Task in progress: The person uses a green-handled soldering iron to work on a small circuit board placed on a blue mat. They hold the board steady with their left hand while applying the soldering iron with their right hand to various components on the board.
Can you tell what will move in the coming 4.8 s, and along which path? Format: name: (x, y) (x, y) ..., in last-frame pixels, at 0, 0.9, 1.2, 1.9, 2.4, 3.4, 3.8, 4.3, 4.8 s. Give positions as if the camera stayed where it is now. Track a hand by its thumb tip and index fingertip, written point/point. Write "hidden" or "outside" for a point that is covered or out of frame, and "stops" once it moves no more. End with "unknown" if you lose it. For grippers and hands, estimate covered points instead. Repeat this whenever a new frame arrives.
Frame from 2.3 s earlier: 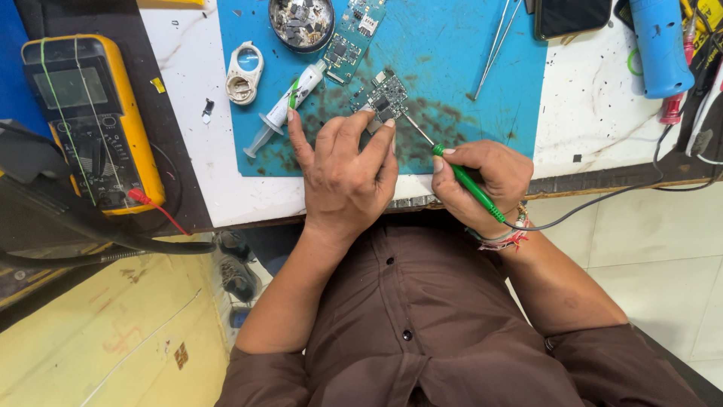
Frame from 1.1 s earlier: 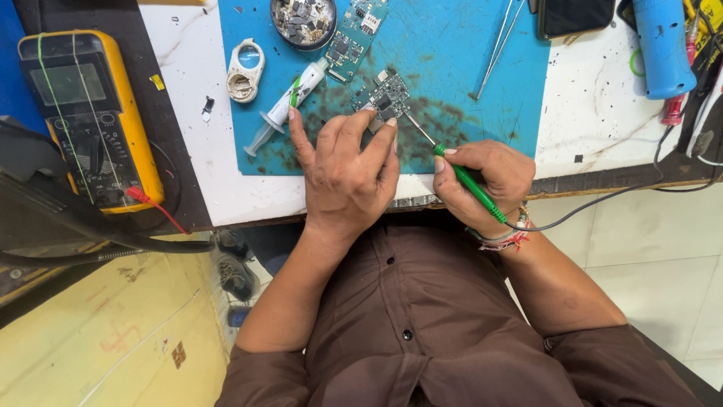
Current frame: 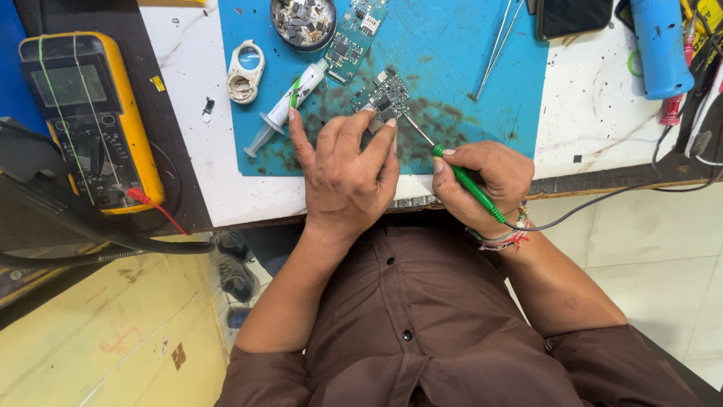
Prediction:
green-handled soldering iron: (464, 180) (464, 179) (468, 175) (475, 168) (470, 169) (466, 180) stops
left hand: (393, 147)/(390, 123) (392, 147)/(389, 124) (392, 148)/(390, 123) (385, 143)/(386, 95) (393, 150)/(391, 118) (409, 162)/(395, 129) stops
right hand: (440, 158)/(452, 154) (440, 157)/(453, 153) (446, 154)/(460, 151) (457, 150)/(469, 139) (448, 153)/(463, 144) (443, 163)/(457, 159) (442, 162)/(456, 159) (437, 159)/(450, 155) (439, 158)/(450, 154)

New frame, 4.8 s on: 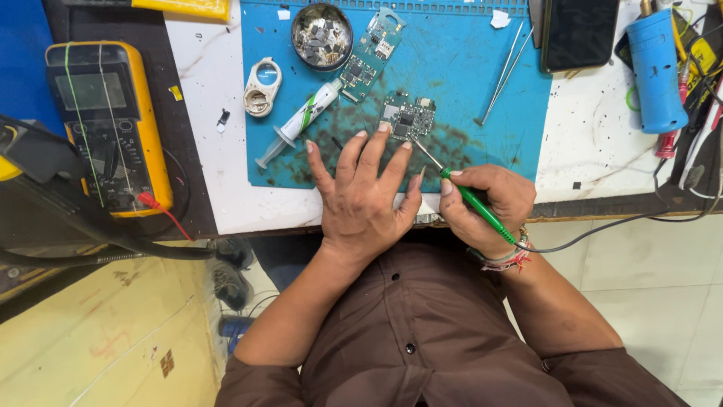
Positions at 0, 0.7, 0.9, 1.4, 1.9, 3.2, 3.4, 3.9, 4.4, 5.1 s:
left hand: (417, 180)/(405, 147) (417, 181)/(404, 148) (417, 181)/(404, 148) (417, 180)/(405, 147) (412, 173)/(397, 134) (402, 161)/(382, 125) stops
right hand: (446, 178)/(458, 175) (445, 180)/(458, 175) (446, 180)/(458, 176) (449, 179)/(460, 175) (461, 172)/(472, 166) (447, 175)/(457, 169) stops

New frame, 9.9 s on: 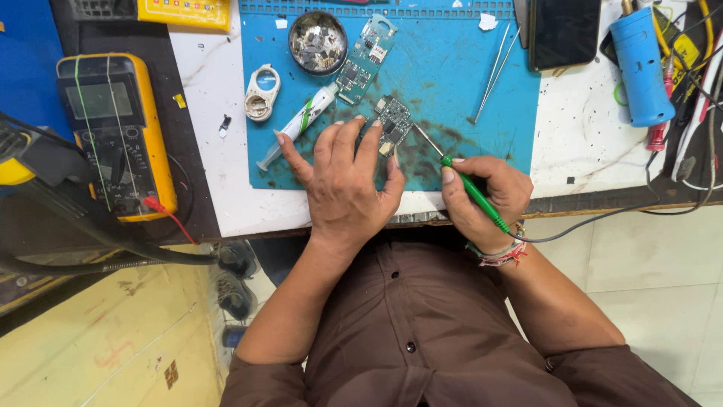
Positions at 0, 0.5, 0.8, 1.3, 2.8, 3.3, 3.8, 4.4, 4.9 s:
left hand: (396, 162)/(375, 127) (395, 163)/(366, 113) (429, 290)/(423, 235) outside (393, 165)/(391, 139) stops

